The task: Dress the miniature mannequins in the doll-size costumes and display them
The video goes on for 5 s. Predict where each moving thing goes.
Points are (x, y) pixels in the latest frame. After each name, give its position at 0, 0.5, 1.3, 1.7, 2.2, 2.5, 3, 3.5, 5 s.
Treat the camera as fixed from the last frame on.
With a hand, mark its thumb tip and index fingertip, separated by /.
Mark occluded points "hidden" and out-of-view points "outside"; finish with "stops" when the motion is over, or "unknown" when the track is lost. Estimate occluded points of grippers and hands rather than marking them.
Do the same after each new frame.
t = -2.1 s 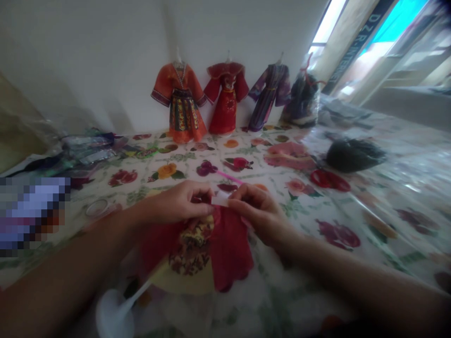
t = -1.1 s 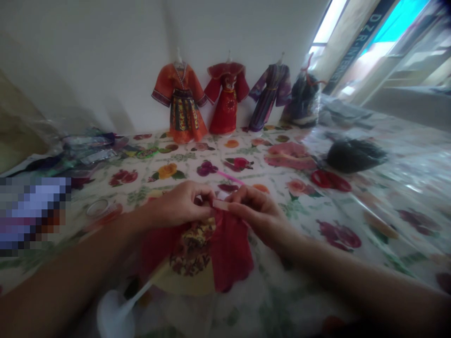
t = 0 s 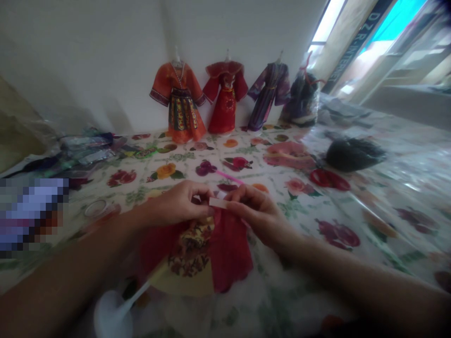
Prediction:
left hand: (213, 214)/(212, 211) (217, 213)/(210, 211) (220, 208)/(211, 211) (220, 207)/(211, 211) (217, 210)/(211, 212) (220, 208)/(212, 212) (217, 204)/(212, 208) stops
right hand: (228, 203)/(234, 208) (228, 202)/(234, 207) (227, 202)/(234, 207) (227, 203)/(234, 207) (226, 203)/(233, 207) (224, 205)/(232, 207) (229, 207)/(231, 211) (244, 198)/(237, 213) (234, 212)/(226, 213)

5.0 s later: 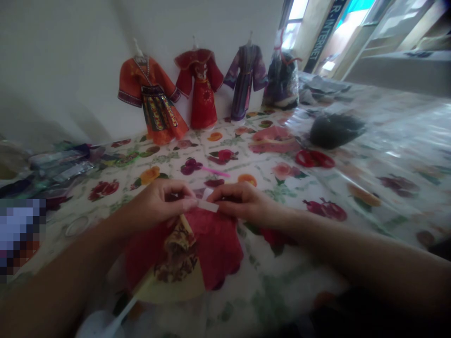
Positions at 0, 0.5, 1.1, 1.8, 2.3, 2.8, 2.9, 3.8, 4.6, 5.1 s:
white tape backing strip: (207, 205) (206, 203) (206, 202) (203, 201) (202, 200) (203, 203) (200, 201) (203, 201) (202, 200) (199, 198)
left hand: (199, 202)/(192, 209) (198, 200)/(190, 206) (197, 201)/(190, 206) (202, 203)/(198, 206) (203, 202)/(195, 208) (198, 203)/(196, 207) (194, 201)/(193, 204) (197, 204)/(192, 211) (196, 198)/(191, 208) (188, 203)/(197, 206)
right hand: (217, 208)/(208, 211) (219, 206)/(208, 207) (214, 199)/(213, 208) (216, 206)/(208, 206) (206, 207)/(208, 208) (211, 207)/(213, 211) (213, 206)/(214, 211) (210, 206)/(216, 211) (211, 202)/(216, 210) (213, 203)/(206, 205)

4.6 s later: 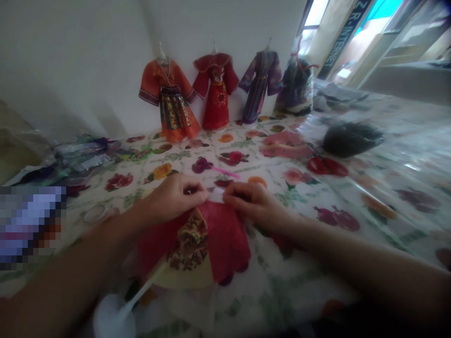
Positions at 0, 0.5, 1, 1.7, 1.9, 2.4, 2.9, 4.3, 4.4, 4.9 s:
left hand: (210, 195)/(203, 204) (201, 199)/(209, 203) (211, 201)/(212, 207) (198, 197)/(201, 195) (208, 199)/(211, 199) (213, 198)/(212, 203) (203, 192)/(203, 200) (200, 200)/(205, 202) (200, 200)/(206, 202) (197, 189)/(201, 187)
right hand: (224, 200)/(228, 208) (226, 201)/(218, 202) (224, 204)/(224, 210) (227, 200)/(224, 206) (219, 199)/(220, 207) (226, 201)/(228, 212) (228, 196)/(226, 206) stops

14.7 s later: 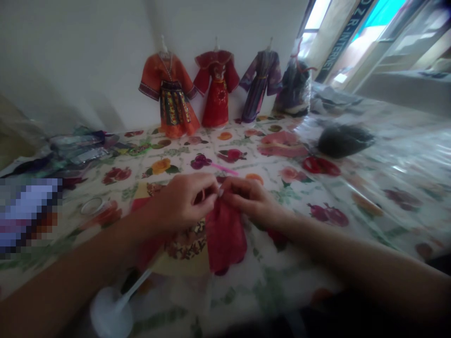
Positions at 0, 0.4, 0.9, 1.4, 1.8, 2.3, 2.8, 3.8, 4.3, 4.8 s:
red and yellow doll skirt: (191, 237) (191, 237) (190, 235) (191, 228) (191, 229) (190, 228) (199, 230) (194, 225) (196, 222) (189, 228)
white tape backing strip: (220, 192) hidden hidden hidden (212, 185) (177, 156) (205, 222) hidden hidden hidden
left hand: (212, 198)/(214, 201) (211, 200)/(214, 201) (210, 196)/(213, 199) (190, 167)/(187, 171) (211, 189)/(209, 193) (179, 157)/(175, 160) (205, 219)/(195, 222) (213, 192)/(219, 193) (203, 179)/(206, 178) (203, 219)/(206, 220)
right hand: (224, 200)/(223, 200) (222, 201)/(223, 203) (221, 201)/(221, 203) (224, 189)/(226, 193) (222, 197)/(223, 201) (223, 197)/(229, 203) (236, 209)/(244, 213) (352, 119)/(348, 125) unknown

